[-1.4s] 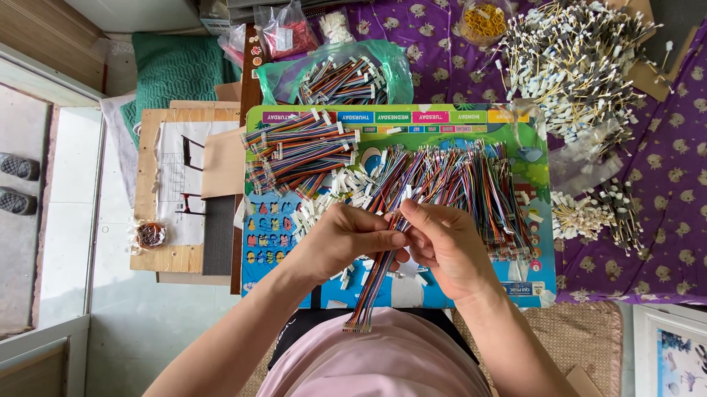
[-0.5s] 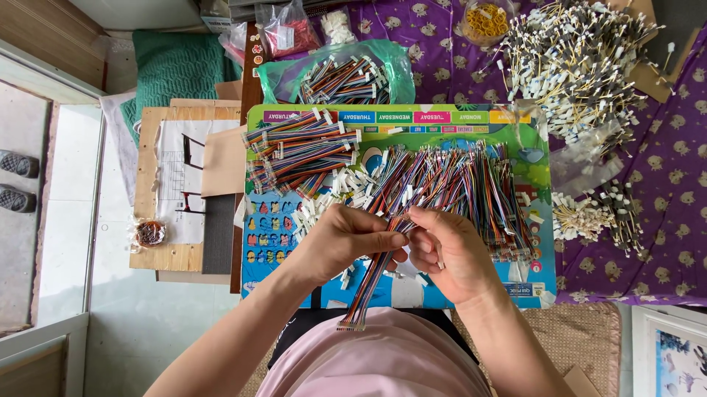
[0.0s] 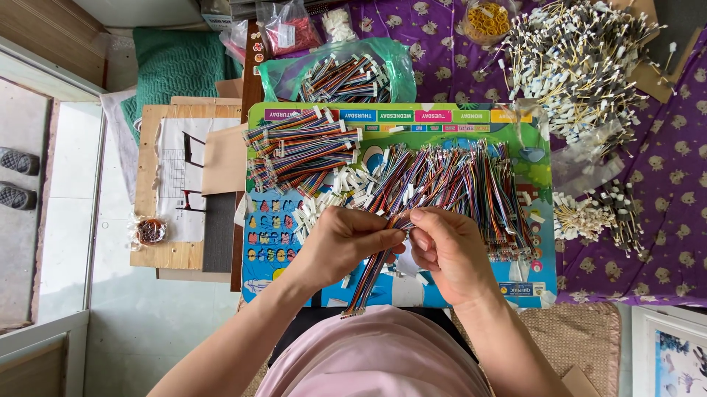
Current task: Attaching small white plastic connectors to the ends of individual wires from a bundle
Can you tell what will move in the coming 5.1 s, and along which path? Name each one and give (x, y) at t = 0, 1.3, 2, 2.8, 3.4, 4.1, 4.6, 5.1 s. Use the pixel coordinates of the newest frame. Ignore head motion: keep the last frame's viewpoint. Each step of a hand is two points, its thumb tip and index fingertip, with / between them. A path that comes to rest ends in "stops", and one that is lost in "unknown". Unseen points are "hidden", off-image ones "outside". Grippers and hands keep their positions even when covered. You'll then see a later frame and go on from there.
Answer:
bundle of multicolored wires: (374, 265) (374, 260) (372, 261) (368, 259) (369, 250) (364, 263) (362, 258) (359, 254)
left hand: (403, 232)/(403, 250) (401, 224)/(398, 242) (407, 231)/(398, 256) (414, 220)/(415, 236) (409, 216)/(411, 228) (399, 228)/(401, 248) (400, 223)/(402, 239) (395, 228)/(400, 235)
right hand: (413, 214)/(403, 221) (413, 212)/(401, 224) (398, 208)/(387, 212) (401, 200)/(393, 207) (418, 203)/(414, 239) (405, 210)/(407, 232) (415, 202)/(413, 250) (411, 201)/(405, 240)

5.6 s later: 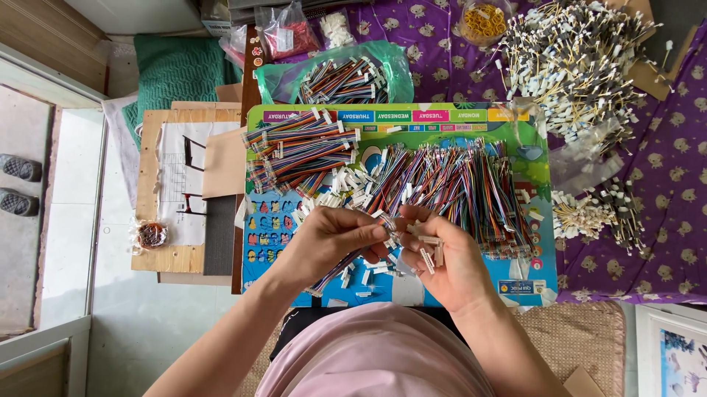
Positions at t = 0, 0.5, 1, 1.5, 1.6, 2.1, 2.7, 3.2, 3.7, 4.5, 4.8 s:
bundle of multicolored wires: (349, 257) (355, 267) (343, 271) (342, 267) (342, 265) stops
small white plastic connector: (415, 225) (412, 239) (408, 253) (408, 253) (408, 254) (410, 254) (407, 258) (408, 255) (410, 259) (401, 262) (400, 259)
handful of white plastic connectors: (430, 254) (428, 269) (443, 273) (448, 273) (447, 273) (447, 273) (447, 272) (443, 258) (443, 259) (433, 261) (432, 258)
left hand: (385, 231)/(388, 242) (396, 253)/(394, 264) (394, 264)/(395, 268) (393, 270)/(397, 270) (395, 268)/(399, 268) (397, 263)/(402, 263) (396, 268)/(401, 268) (399, 263)/(397, 266) (399, 260)/(397, 275) (392, 256)/(393, 265) (383, 258)/(384, 270)
right hand: (421, 232)/(399, 209) (400, 244)/(393, 235) (417, 255)/(403, 248) (422, 257)/(408, 243) (422, 256)/(408, 242) (421, 256)/(407, 244) (417, 262)/(404, 251) (414, 259)/(404, 249) (413, 261)/(409, 256) (400, 262)/(396, 254) (402, 261)/(397, 252)

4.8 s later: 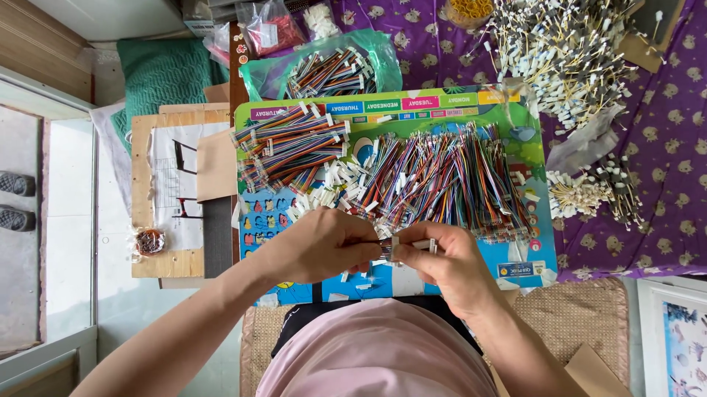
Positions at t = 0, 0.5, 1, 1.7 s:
left hand: (376, 249)/(379, 261) (374, 249)/(364, 260) (369, 250)/(362, 259) (380, 243)/(373, 254)

